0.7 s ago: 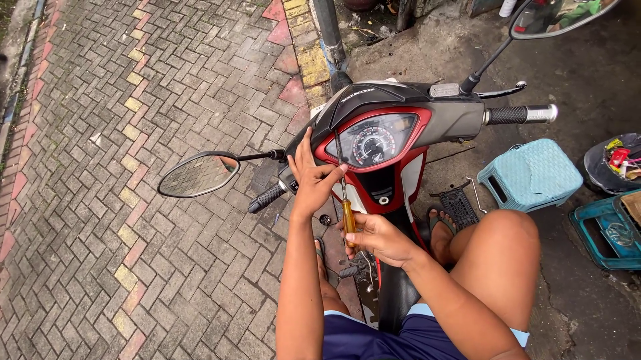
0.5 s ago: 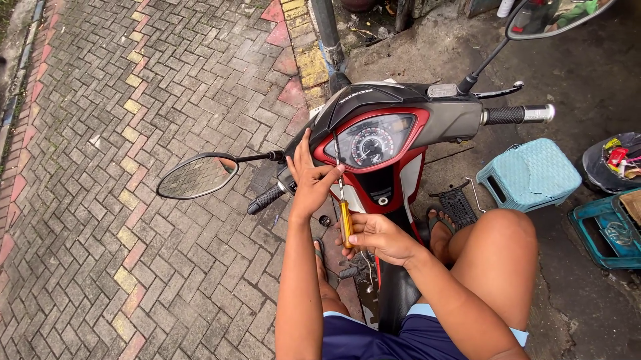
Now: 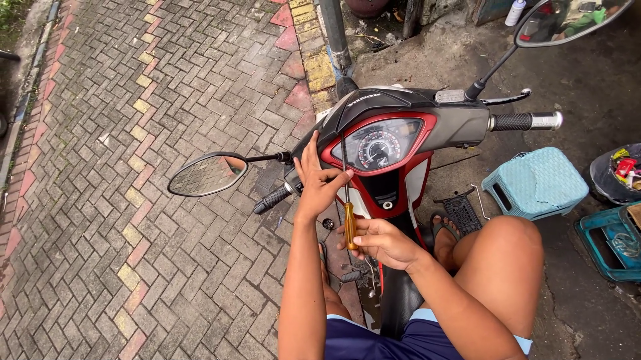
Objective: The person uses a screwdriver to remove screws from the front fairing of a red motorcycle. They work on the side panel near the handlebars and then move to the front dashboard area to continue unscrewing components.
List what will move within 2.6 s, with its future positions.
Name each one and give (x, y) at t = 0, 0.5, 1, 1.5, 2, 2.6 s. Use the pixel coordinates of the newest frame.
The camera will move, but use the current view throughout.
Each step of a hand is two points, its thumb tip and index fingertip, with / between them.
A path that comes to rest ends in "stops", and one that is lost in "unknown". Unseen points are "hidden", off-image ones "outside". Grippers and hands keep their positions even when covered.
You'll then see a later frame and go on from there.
yellow-handled screwdriver: (348, 198) (350, 197) (351, 196) (350, 196) (353, 196) (363, 200)
left hand: (353, 174)/(352, 181) (351, 172)/(352, 177) (351, 172)/(349, 175) (335, 161)/(324, 159) (333, 164)/(320, 169) (336, 170)/(323, 175)
right hand: (352, 239)/(340, 233) (352, 238)/(343, 235) (350, 240)/(347, 235) (357, 240)/(343, 232) (358, 243)/(345, 232) (370, 247)/(362, 236)

